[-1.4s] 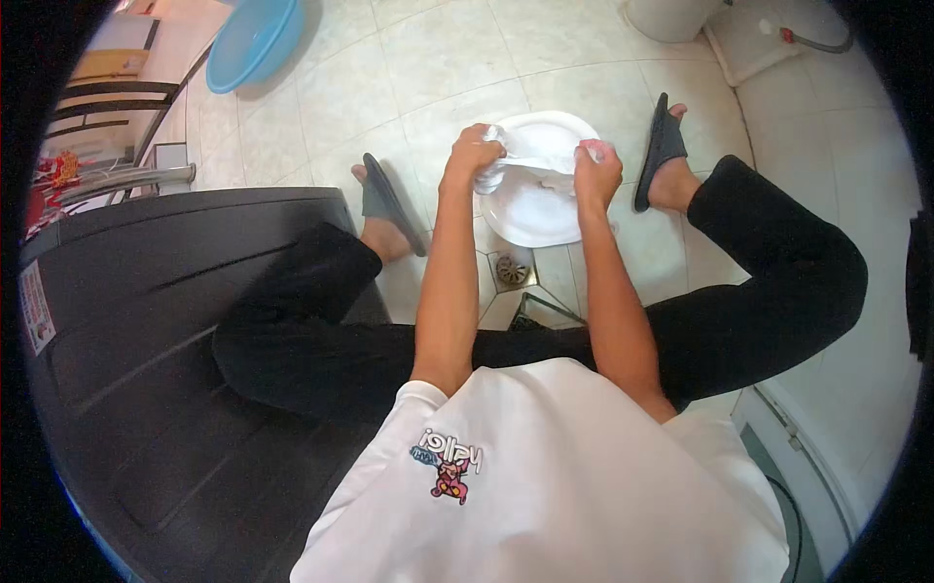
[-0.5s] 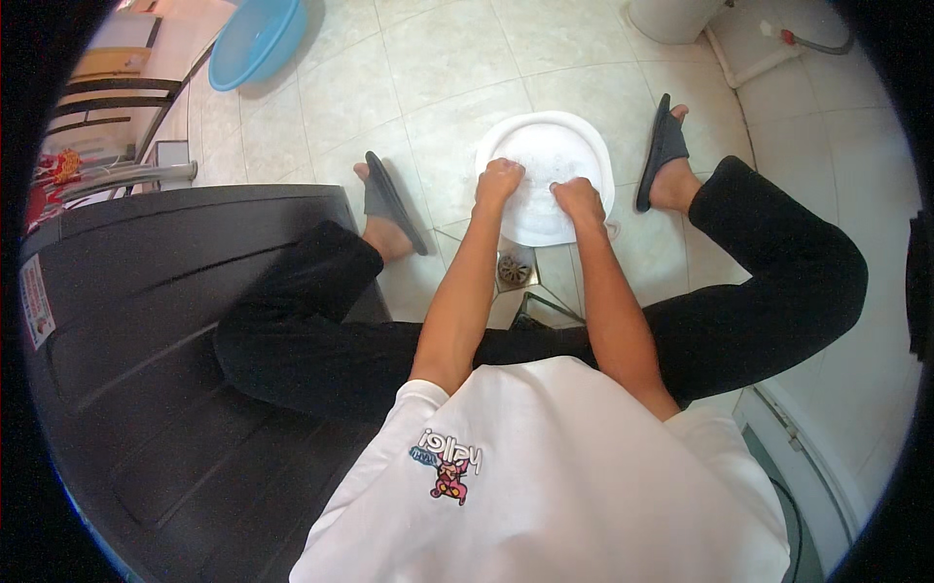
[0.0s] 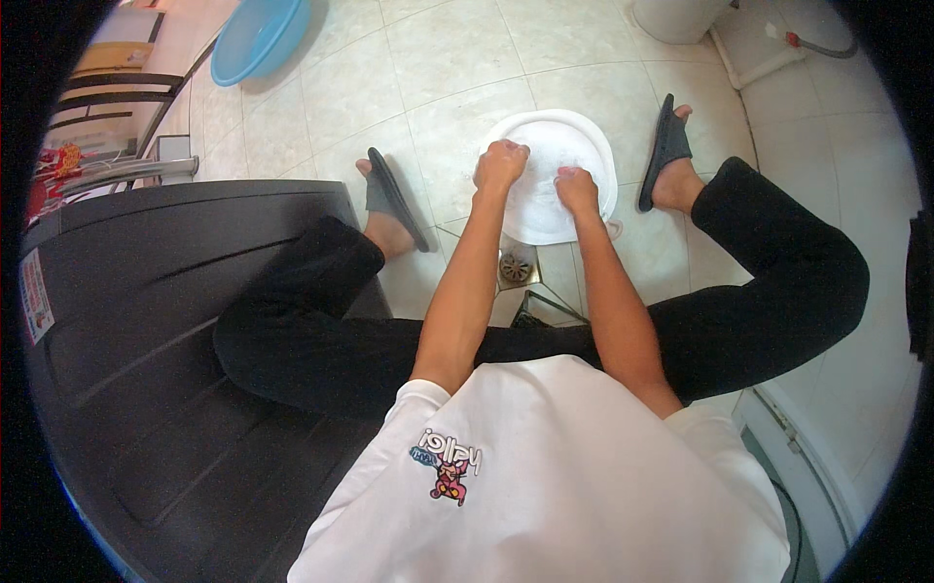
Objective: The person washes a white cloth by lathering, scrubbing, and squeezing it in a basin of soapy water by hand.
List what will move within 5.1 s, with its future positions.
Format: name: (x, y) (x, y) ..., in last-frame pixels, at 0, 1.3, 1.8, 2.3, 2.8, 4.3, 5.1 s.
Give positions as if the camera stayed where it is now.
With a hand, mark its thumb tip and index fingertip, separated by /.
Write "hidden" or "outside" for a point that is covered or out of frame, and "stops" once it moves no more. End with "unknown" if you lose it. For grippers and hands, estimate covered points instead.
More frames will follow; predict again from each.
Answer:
white cloth: (540, 187) (529, 182) (530, 178) (520, 171) (545, 177) (507, 169) (558, 174)
left hand: (522, 151)/(514, 149) (506, 148)/(535, 148) (527, 152)/(549, 150) (530, 150)/(547, 154) (535, 153)/(551, 154) (509, 164)/(514, 170) (551, 159)/(569, 164)
right hand: (560, 178)/(559, 174) (517, 180)/(523, 194) (534, 151)/(546, 165) (523, 151)/(529, 170) (556, 140)/(563, 152) (502, 164)/(508, 178) (570, 152)/(571, 167)

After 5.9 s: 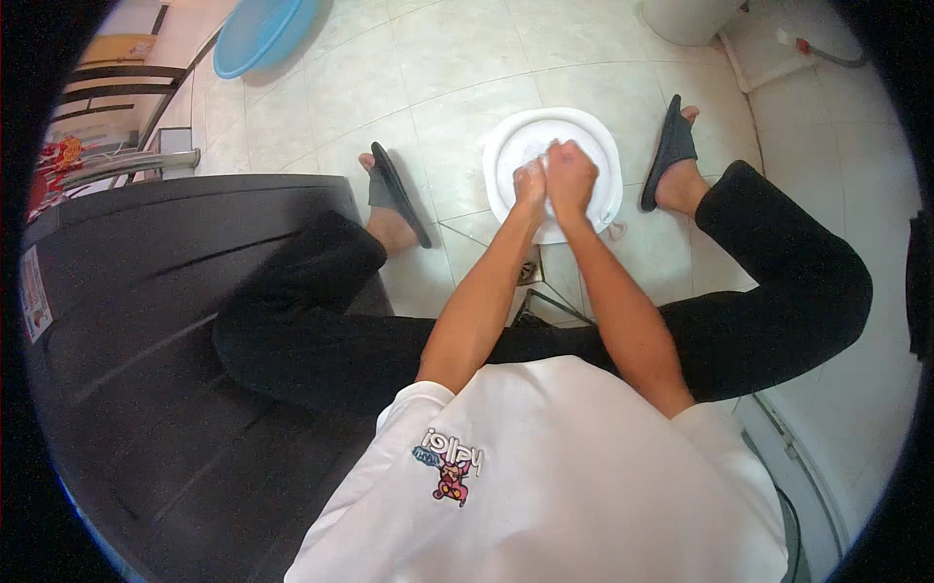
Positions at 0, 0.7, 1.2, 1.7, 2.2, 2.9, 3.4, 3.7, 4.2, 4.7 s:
white cloth: (544, 173) (549, 174) (525, 162) (541, 174) (549, 166) (537, 163) (536, 170) (539, 168) (543, 167) (549, 169)
left hand: (557, 160)/(552, 163) (543, 154)/(555, 159) (522, 149)/(547, 151) (516, 136)/(507, 147) (532, 170)/(517, 148) (527, 173)/(522, 159) (522, 166)/(519, 152) (511, 166)/(508, 153) (497, 160)/(499, 157) (501, 154)/(496, 150)
right hand: (554, 145)/(557, 159) (561, 143)/(564, 158) (528, 146)/(531, 159) (574, 156)/(575, 170) (569, 175)/(581, 166) (536, 170)/(554, 166) (542, 163)/(555, 173) (556, 155)/(564, 163) (585, 151)/(581, 156) (591, 149)/(586, 155)

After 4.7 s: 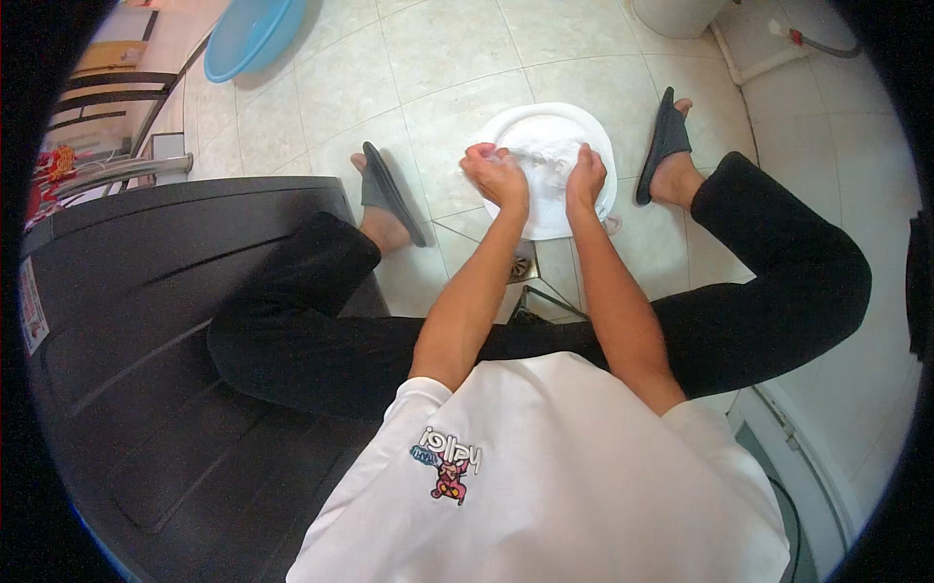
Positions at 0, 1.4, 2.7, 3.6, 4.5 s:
white cloth: (544, 166) (543, 162) (542, 174) (526, 162) (533, 166)
left hand: (497, 152)/(491, 148) (516, 139)/(503, 141) (533, 173)/(527, 162) (508, 143)/(537, 149) (522, 146)/(540, 149)
right hand: (586, 146)/(581, 152) (572, 145)/(573, 157) (550, 174)/(563, 162) (513, 160)/(520, 165) (534, 150)/(541, 155)

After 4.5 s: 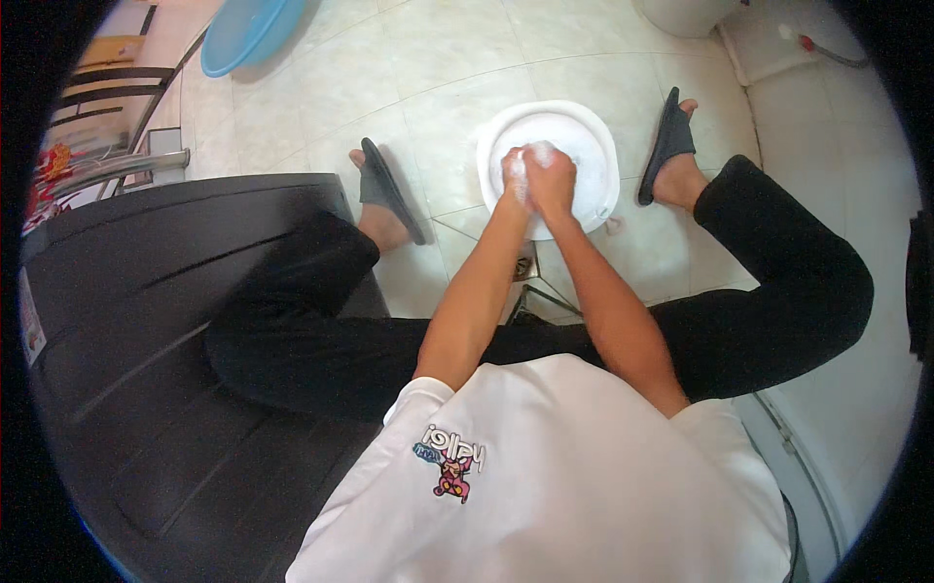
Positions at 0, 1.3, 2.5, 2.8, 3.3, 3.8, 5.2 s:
white cloth: (528, 166) (532, 177) (534, 181) (529, 183) (534, 166) (532, 179) (504, 174)
left hand: (517, 146)/(535, 149) (541, 153)/(566, 152) (531, 180)/(525, 166) (508, 176)/(505, 171) (534, 167)/(526, 163) (504, 167)/(514, 170) (496, 146)/(526, 144)
right hand: (529, 150)/(536, 155) (540, 148)/(547, 159) (545, 173)/(547, 170) (535, 172)/(543, 172) (545, 149)/(553, 140) (544, 159)/(547, 146) (501, 170)/(508, 179)

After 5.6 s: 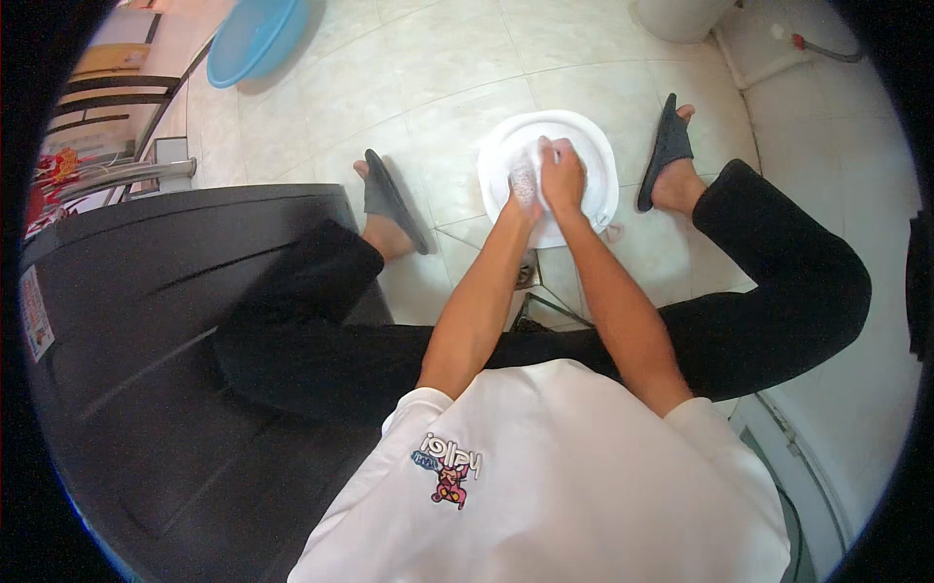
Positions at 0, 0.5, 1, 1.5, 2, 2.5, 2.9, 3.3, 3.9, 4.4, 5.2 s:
white cloth: (534, 173) (517, 170) (502, 173) (546, 168) (516, 162) (502, 175) (544, 174) (544, 165) (513, 156) (536, 153) (526, 178)
left hand: (524, 143)/(552, 142) (509, 145)/(537, 139) (503, 152)/(521, 145) (541, 142)/(550, 144) (512, 150)/(538, 148) (498, 156)/(523, 160) (532, 147)/(544, 147) (509, 153)/(501, 155) (487, 159)/(472, 156) (521, 173)/(499, 165) (514, 161)/(542, 164)
right hand: (544, 140)/(549, 147) (514, 149)/(527, 154) (490, 170)/(501, 172) (563, 137)/(563, 152) (510, 151)/(517, 156) (492, 169)/(502, 177) (562, 134)/(567, 147) (580, 140)/(576, 155) (520, 126)/(515, 129) (564, 145)/(566, 126) (538, 176)/(546, 158)

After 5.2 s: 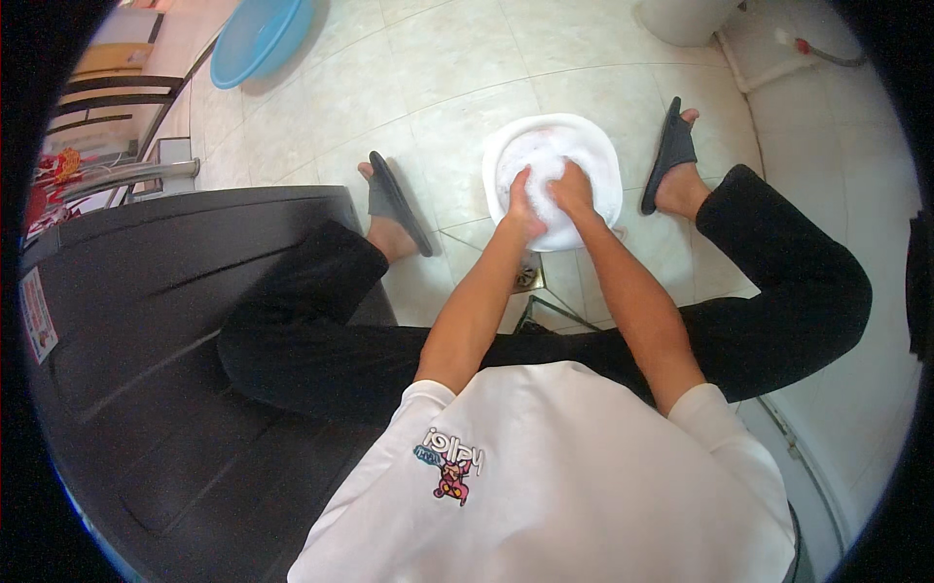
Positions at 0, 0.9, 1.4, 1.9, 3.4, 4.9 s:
white cloth: (543, 184) (532, 168) (547, 175) (514, 180) (517, 186) (564, 156)
left hand: (533, 167)/(559, 171) (533, 148)/(560, 149) (535, 144)/(563, 144) (532, 166)/(557, 166) (536, 165)/(556, 165) (556, 161)/(547, 155)
right hand: (555, 183)/(563, 166) (526, 155)/(540, 160) (543, 135)/(553, 142) (505, 187)/(516, 190) (509, 180)/(523, 192) (576, 155)/(583, 153)

